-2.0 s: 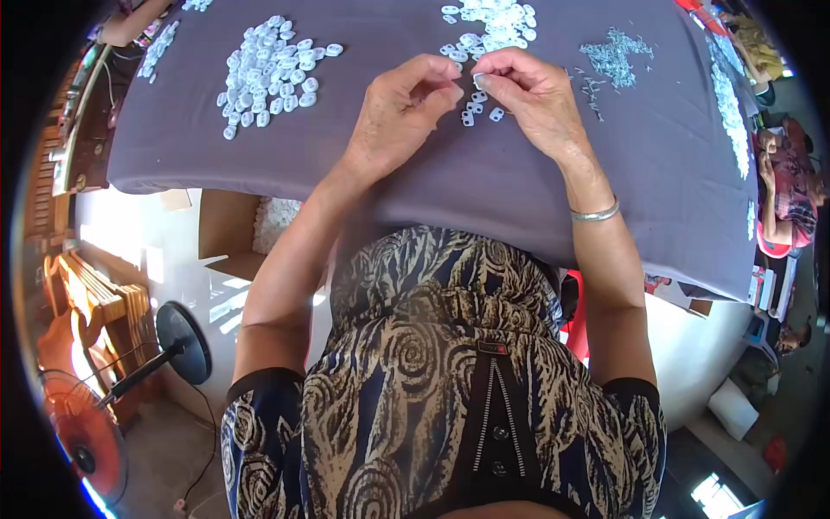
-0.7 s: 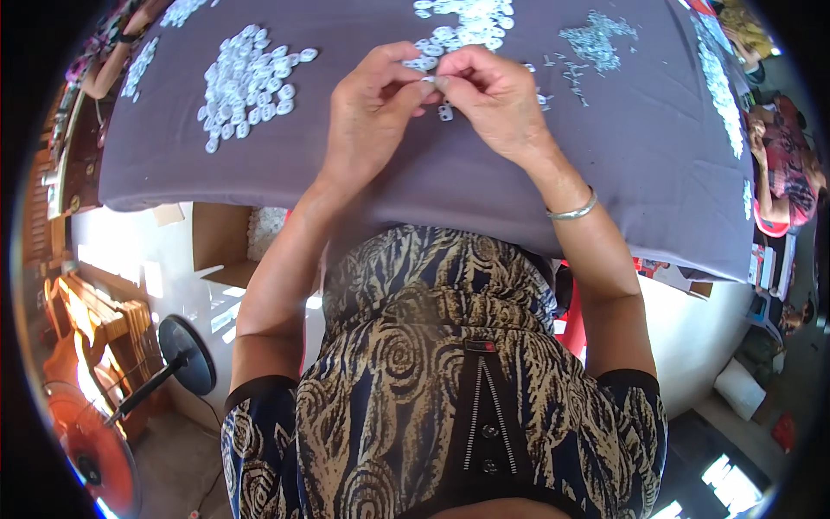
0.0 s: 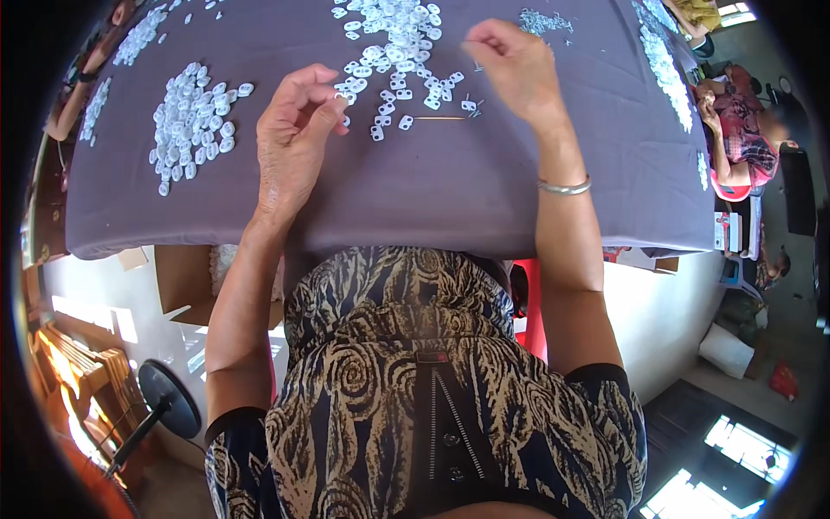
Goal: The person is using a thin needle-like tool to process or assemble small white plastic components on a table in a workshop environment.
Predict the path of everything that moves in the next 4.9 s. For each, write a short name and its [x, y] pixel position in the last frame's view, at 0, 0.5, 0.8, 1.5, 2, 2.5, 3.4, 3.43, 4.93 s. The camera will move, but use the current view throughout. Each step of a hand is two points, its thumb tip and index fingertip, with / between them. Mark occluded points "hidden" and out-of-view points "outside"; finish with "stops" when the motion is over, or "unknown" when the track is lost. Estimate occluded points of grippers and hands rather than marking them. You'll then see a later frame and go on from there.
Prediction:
small white plastic two-hole insert: [346, 97] [362, 105] [369, 101] [369, 99] [370, 100] [365, 99] [327, 78] [326, 77] [308, 83]
tiny metal spring pin: hidden [472, 65] [413, 68] [365, 86] [369, 89] [363, 91] [328, 68] [327, 69] [307, 74]
left hand: [338, 101]/[334, 75] [355, 107]/[349, 82] [362, 104]/[355, 80] [362, 101]/[355, 80] [361, 103]/[353, 81] [359, 104]/[347, 81] [326, 81]/[315, 62] [324, 82]/[312, 63] [306, 88]/[295, 74]
right hand: [467, 45]/[468, 43] [472, 65]/[483, 63] [411, 58]/[407, 55] [374, 83]/[367, 80] [374, 85]/[369, 86] [369, 87]/[366, 93] [394, 59]/[387, 65] [393, 61]/[388, 68] [398, 57]/[405, 82]

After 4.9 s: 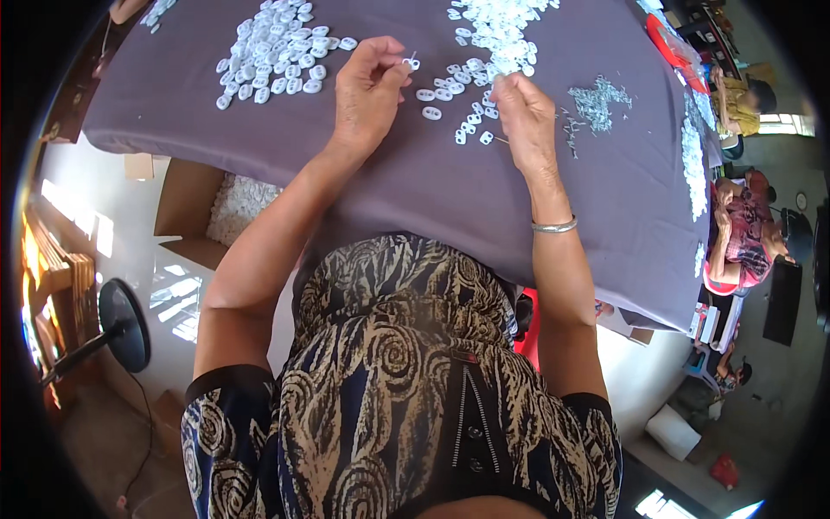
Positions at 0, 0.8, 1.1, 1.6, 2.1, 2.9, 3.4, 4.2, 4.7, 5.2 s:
small white plastic two-hole insert: [411, 64] [409, 58] [432, 71] [442, 79] [441, 79] [441, 78] [449, 88] [453, 94] [450, 93] [448, 89]
white oval plastic shell: [425, 95] [432, 95] [469, 71] [470, 71] [473, 75] [459, 102] [471, 94] [463, 77] [453, 83] [451, 89]
tiny metal spring pin: [414, 56] [410, 48] [435, 63] hidden hidden hidden hidden hidden hidden hidden
left hand: [407, 67]/[403, 50] [403, 63]/[397, 44] [424, 75]/[420, 55] [434, 82]/[432, 64] [432, 82]/[432, 63] [432, 81]/[431, 63] [440, 90]/[437, 71] [444, 94]/[441, 75] [442, 95]/[438, 73] [439, 93]/[433, 73]
right hand: [501, 78]/[497, 101] [438, 94]/[442, 89] [469, 70]/[467, 65] [481, 70]/[467, 58] [477, 72]/[475, 66] [463, 101]/[460, 95] [475, 99]/[473, 92] [470, 75]/[470, 69] [460, 87]/[455, 78] [452, 95]/[450, 83]

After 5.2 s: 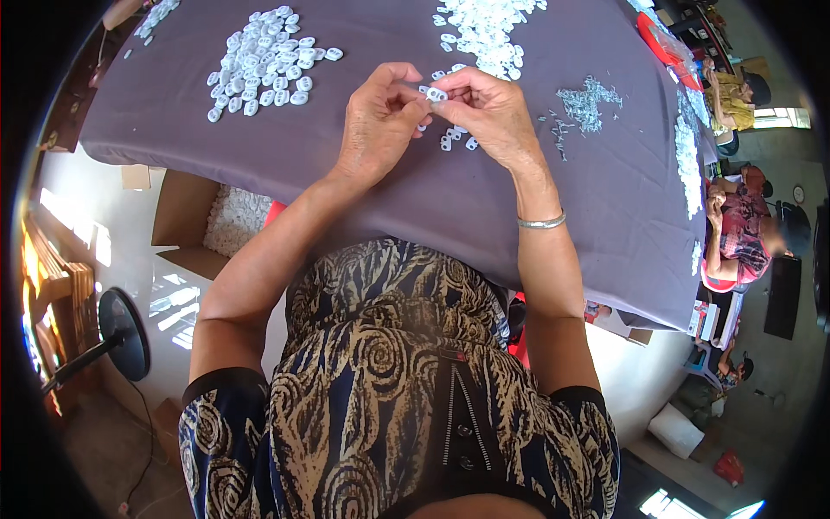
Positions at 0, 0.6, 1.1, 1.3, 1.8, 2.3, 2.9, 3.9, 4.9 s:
white oval plastic shell: [437, 95] [427, 91] [419, 98] [439, 91] [436, 94] [441, 98] [440, 93] [498, 56] hidden
left hand: [426, 99]/[420, 79] [412, 93]/[412, 76] [401, 86]/[407, 78] [417, 82]/[424, 73] [424, 89]/[427, 74] stops
right hand: [439, 101]/[436, 89] [426, 106]/[427, 86] [417, 112]/[420, 94] [432, 106]/[428, 81] [430, 110]/[433, 79] [433, 113]/[448, 97] [426, 104]/[452, 100] [501, 65]/[509, 74] [463, 78]/[469, 78]

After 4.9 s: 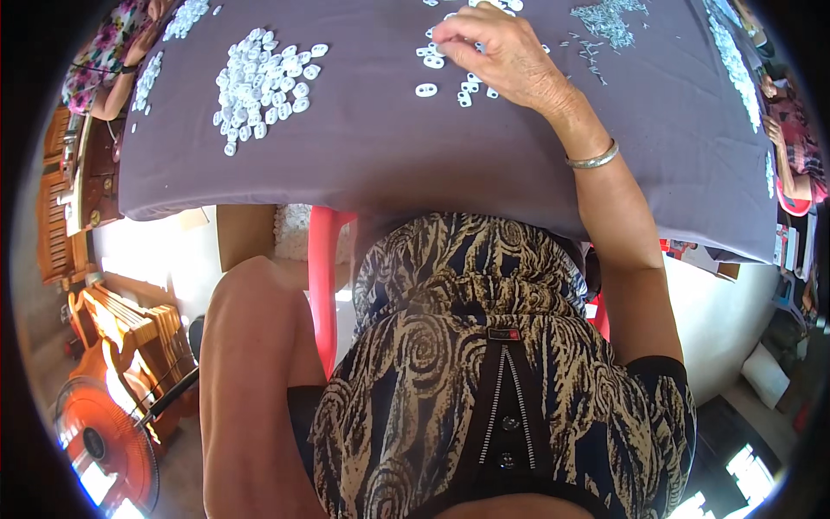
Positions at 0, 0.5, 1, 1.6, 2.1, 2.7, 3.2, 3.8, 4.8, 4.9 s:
small white plastic two-hole insert: [473, 78] [473, 78] [473, 78] [471, 87] [464, 60] [449, 55] [448, 55] [450, 58] [452, 68] [451, 69]
right hand: [449, 31]/[457, 29] [431, 96]/[427, 87] [506, 51]/[507, 47] [484, 76]/[482, 69] [477, 59]/[477, 58] [456, 59]/[457, 61] [455, 59]/[455, 58] [458, 67]/[457, 62] [460, 66]/[458, 71] [459, 67]/[456, 71]

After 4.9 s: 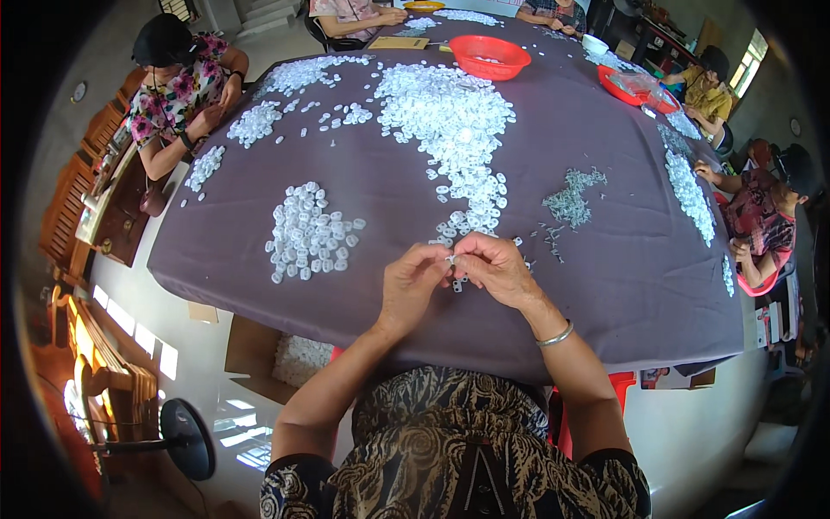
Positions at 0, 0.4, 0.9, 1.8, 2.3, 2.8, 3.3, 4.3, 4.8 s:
small white plastic two-hole insert: [451, 259] [445, 259] [444, 258] [444, 260] [449, 253] [432, 247] stops
left hand: [445, 264]/[449, 255] [440, 262]/[444, 251] [439, 262]/[440, 251] [439, 264]/[441, 252] [442, 258]/[443, 243] [425, 252]/[421, 235] [422, 251]/[420, 234] [428, 252]/[424, 236] [422, 248]/[419, 233]

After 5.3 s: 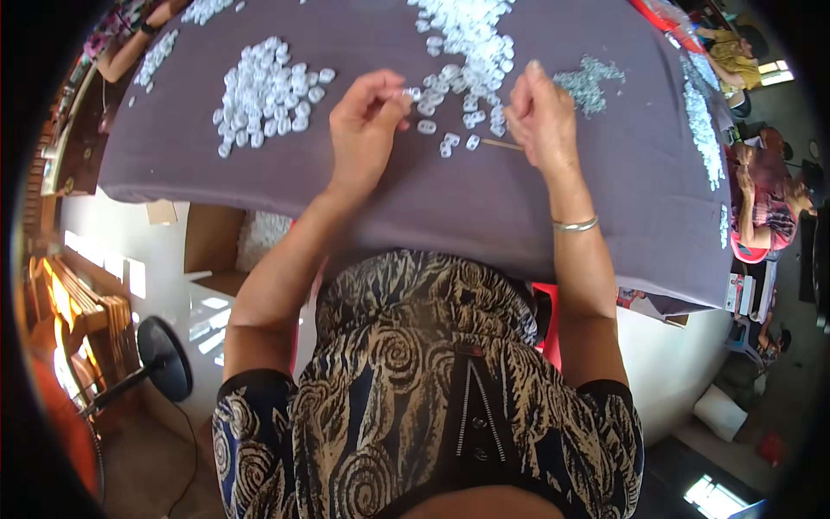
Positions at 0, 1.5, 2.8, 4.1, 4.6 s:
small white plastic two-hole insert: [412, 95] [410, 92] [431, 109] stops
left hand: [403, 99]/[402, 81] [402, 98]/[399, 81] [425, 112]/[424, 94] [413, 112]/[415, 94] [419, 116]/[421, 96]
right hand: [535, 64]/[528, 110] [468, 142]/[473, 135] [470, 116]/[470, 111] [541, 92]/[542, 87] [528, 125]/[540, 130]

